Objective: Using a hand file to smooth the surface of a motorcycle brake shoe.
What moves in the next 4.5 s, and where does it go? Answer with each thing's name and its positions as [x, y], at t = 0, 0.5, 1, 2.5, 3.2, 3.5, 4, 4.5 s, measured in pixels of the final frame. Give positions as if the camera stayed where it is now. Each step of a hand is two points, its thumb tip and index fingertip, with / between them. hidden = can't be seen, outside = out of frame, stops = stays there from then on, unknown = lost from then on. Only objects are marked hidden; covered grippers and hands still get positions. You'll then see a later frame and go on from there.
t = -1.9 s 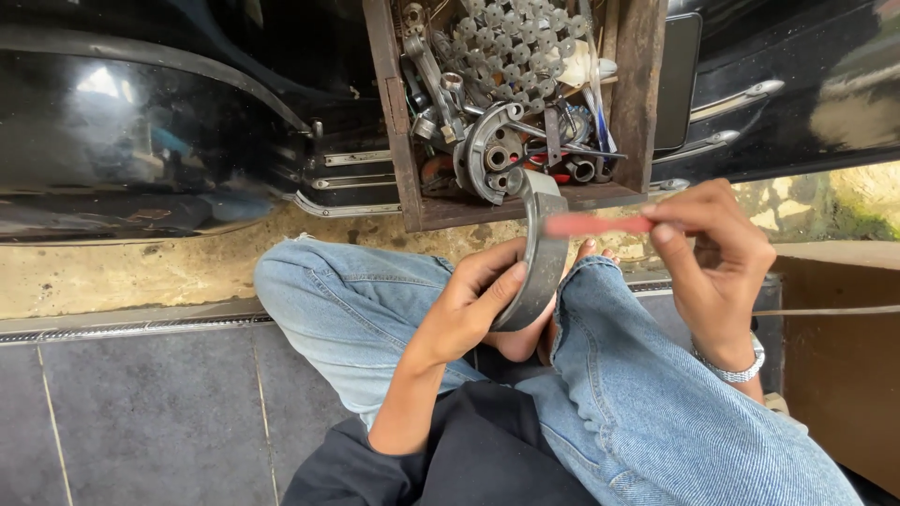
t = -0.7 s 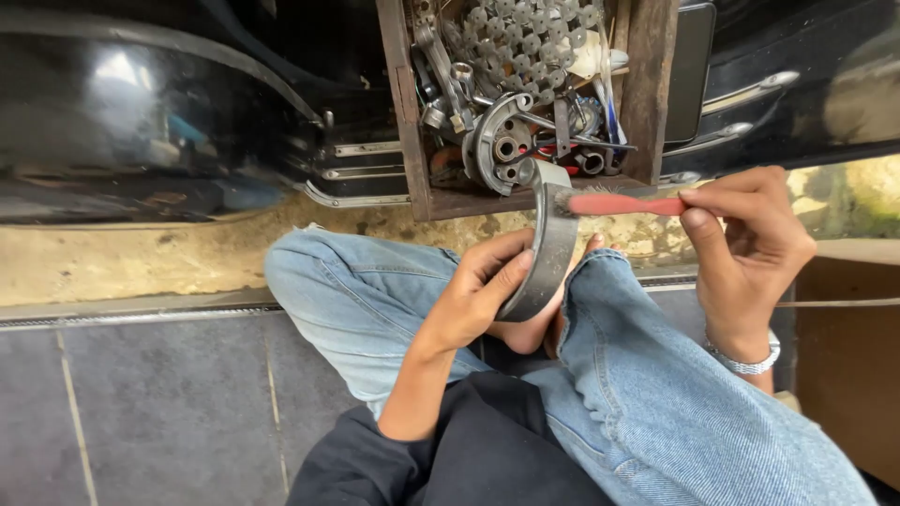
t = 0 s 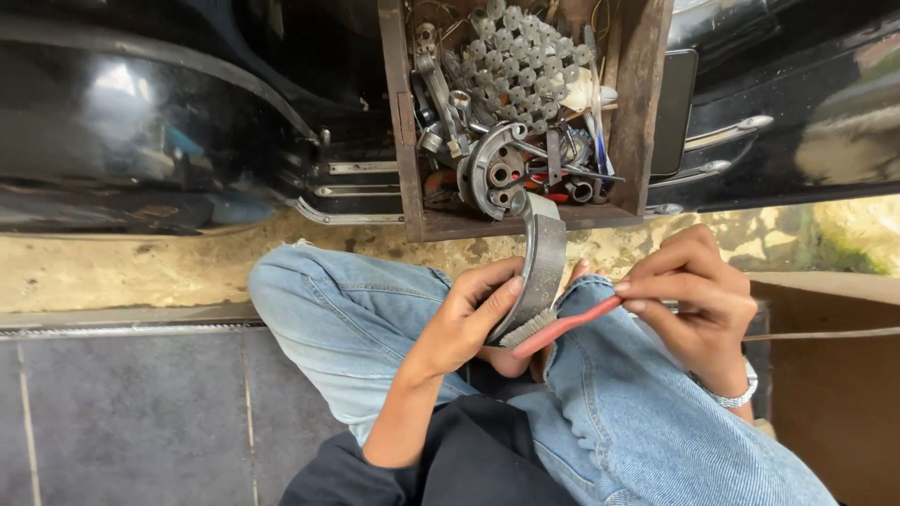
curved grey brake shoe: [543, 270] [540, 275] [517, 269] [528, 261] [543, 272] [536, 271] [523, 268] [523, 268]
red-handled brush: [585, 316] [585, 308] [588, 293] [603, 236] [588, 280] [622, 238] [612, 236] [611, 234]
left hand: [516, 289]/[541, 272] [515, 294]/[543, 276] [494, 285]/[522, 264] [509, 263]/[533, 254] [520, 277]/[542, 274] [519, 276]/[541, 263] [502, 264]/[524, 259] [497, 267]/[520, 260]
right hand: [623, 294]/[629, 283] [610, 293]/[610, 277] [629, 286]/[608, 266] [638, 241]/[625, 231] [615, 271]/[611, 259] [641, 246]/[638, 232] [637, 240]/[621, 230] [638, 236]/[621, 227]

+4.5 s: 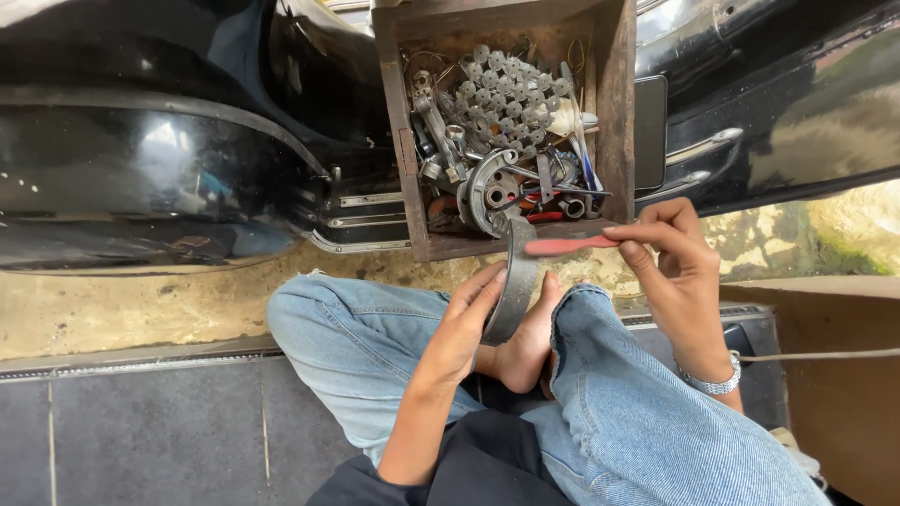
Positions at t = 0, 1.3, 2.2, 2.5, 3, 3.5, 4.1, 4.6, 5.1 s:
red-handled brush: [593, 242] [559, 293] [599, 250] [590, 288] [581, 299] [595, 279] [609, 253] [608, 250] [611, 236]
left hand: [494, 278]/[515, 272] [508, 274]/[528, 269] [510, 287]/[522, 271] [503, 283]/[520, 270] [503, 284]/[524, 276] [496, 290]/[506, 273] [496, 294]/[509, 278] [494, 292]/[502, 275] [512, 280]/[534, 270]
right hand: [617, 243]/[602, 235] [589, 276]/[576, 271] [634, 254]/[631, 239] [608, 283]/[608, 270] [603, 290]/[601, 279] [617, 270]/[618, 258] [633, 257]/[628, 243] [632, 253]/[625, 240] [645, 239]/[627, 229]

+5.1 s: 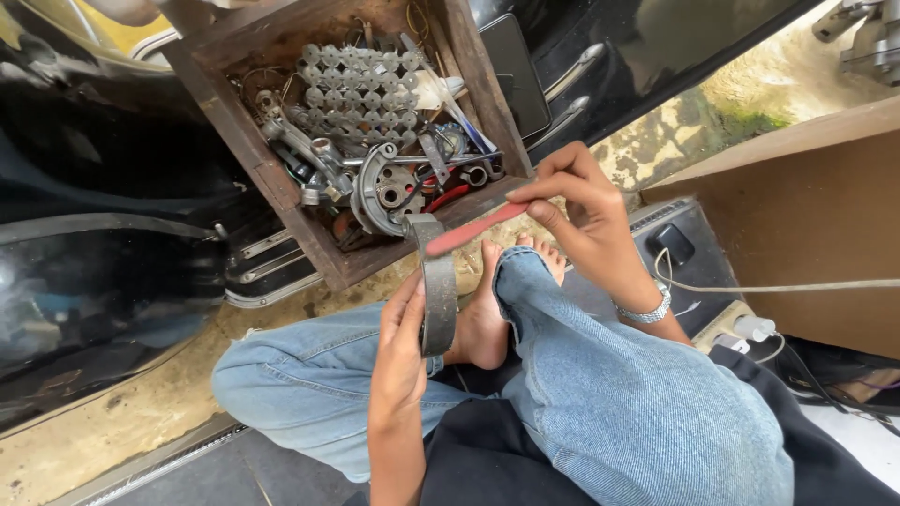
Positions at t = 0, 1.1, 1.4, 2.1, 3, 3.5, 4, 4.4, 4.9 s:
red-handled brush: [495, 216] [491, 225] [476, 287] [493, 247] [490, 229] [491, 228] [486, 206] [474, 227] [461, 267]
left hand: [424, 286]/[445, 265] [427, 280]/[450, 273] [420, 278]/[445, 276] [428, 294]/[451, 279] [418, 289]/[440, 281] [421, 288]/[443, 281] [420, 289]/[442, 289] [416, 291]/[437, 293] [405, 298]/[422, 307]
right hand: [527, 210]/[509, 203] [516, 213]/[503, 209] [492, 262]/[480, 262] [515, 228]/[502, 229] [511, 215]/[492, 213] [514, 211]/[493, 214] [507, 198]/[486, 194] [498, 215]/[475, 212] [483, 247]/[461, 249]

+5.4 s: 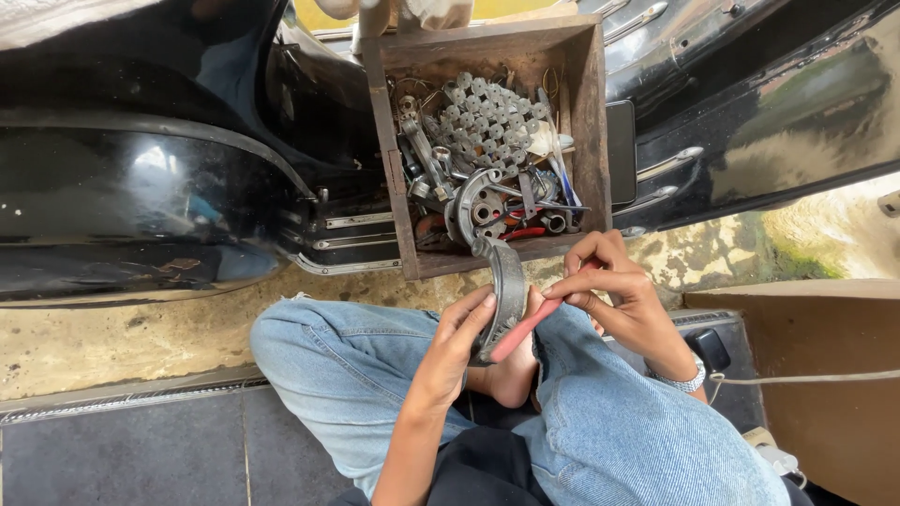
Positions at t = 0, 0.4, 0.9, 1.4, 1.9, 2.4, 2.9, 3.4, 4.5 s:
curved grey brake shoe: [508, 297] [508, 294] [505, 298] [498, 306] [495, 307] [502, 300] [543, 316] [523, 290] [493, 285]
red-handled brush: [541, 312] [545, 293] [556, 256] [544, 244] [539, 262] [531, 305] [583, 285] [554, 276] [532, 275]
left hand: [496, 296]/[514, 291] [489, 300]/[509, 294] [484, 302]/[502, 297] [482, 308]/[500, 301] [470, 308]/[487, 299] [479, 308]/[489, 293] [530, 327]/[538, 334] [513, 299]/[534, 288] [483, 286]/[495, 274]
right hand: [565, 294]/[544, 297] [563, 280]/[542, 279] [567, 250]/[563, 238] [562, 246]/[558, 240] [561, 261]/[550, 257] [552, 292]/[539, 286] [602, 286]/[588, 281] [573, 270]/[556, 279] [549, 298]/[543, 303]

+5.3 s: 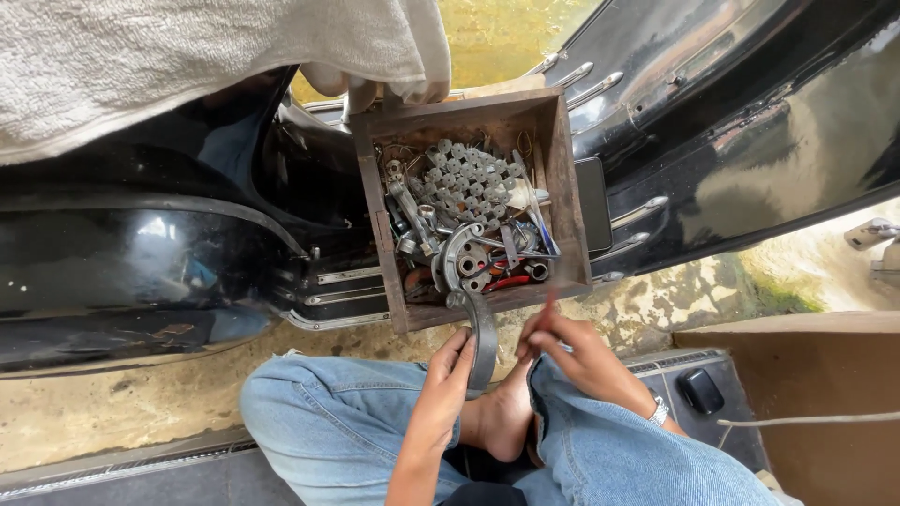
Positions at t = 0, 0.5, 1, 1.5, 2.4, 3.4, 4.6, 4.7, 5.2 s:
curved grey brake shoe: [482, 337] [459, 337] [465, 335] [477, 332] [465, 337] [468, 330] [473, 326] [468, 326] [464, 325]
red-handled brush: [540, 323] [492, 329] [493, 351] [560, 332] [513, 341] [495, 333] [506, 346] [502, 351] [563, 337]
left hand: [475, 342]/[491, 342] [450, 344]/[462, 328] [457, 343]/[473, 327] [469, 342]/[482, 334] [459, 346]/[472, 335] [463, 336]/[472, 324] [465, 331]/[474, 317] [461, 330]/[471, 318] [450, 331]/[465, 320]
right hand: [533, 341]/[523, 342] [510, 365]/[508, 369] [503, 377]/[500, 376] [527, 359]/[525, 362] [516, 355]/[508, 354] [524, 368]/[523, 361] [521, 369]/[517, 360] [525, 376]/[528, 369] [523, 354]/[516, 344]

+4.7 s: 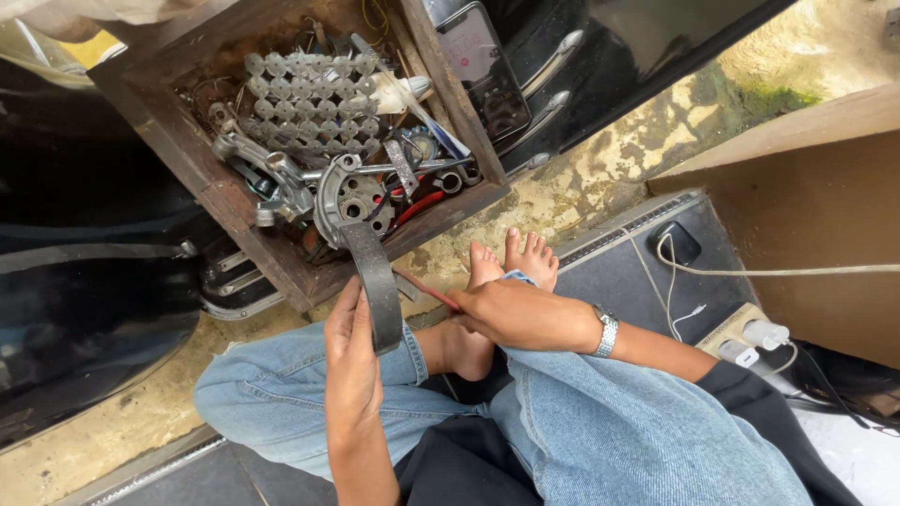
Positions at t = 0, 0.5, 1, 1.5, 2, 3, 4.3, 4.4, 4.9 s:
curved grey brake shoe: [378, 284] [379, 278] [371, 283] [378, 286] [374, 289] [378, 284] [356, 298] [362, 292] [373, 298]
red-handled brush: [433, 294] [491, 275] [436, 281] [426, 303] [416, 285] [420, 328] [570, 358] [402, 322] [393, 303]
left hand: [368, 294]/[383, 271] [362, 293]/[380, 271] [356, 297]/[375, 279] [362, 299]/[386, 287] [357, 298]/[385, 298] [355, 305]/[369, 284] [338, 307]/[358, 290] [344, 305]/[365, 290] [355, 306]/[376, 293]
right hand: [463, 318]/[469, 305] [447, 306]/[437, 296] [434, 316]/[448, 310] [446, 316]/[450, 307] [443, 305]/[449, 311] [447, 323]/[455, 329] [475, 338]/[478, 357] [454, 325]/[453, 338] [442, 312]/[448, 334]

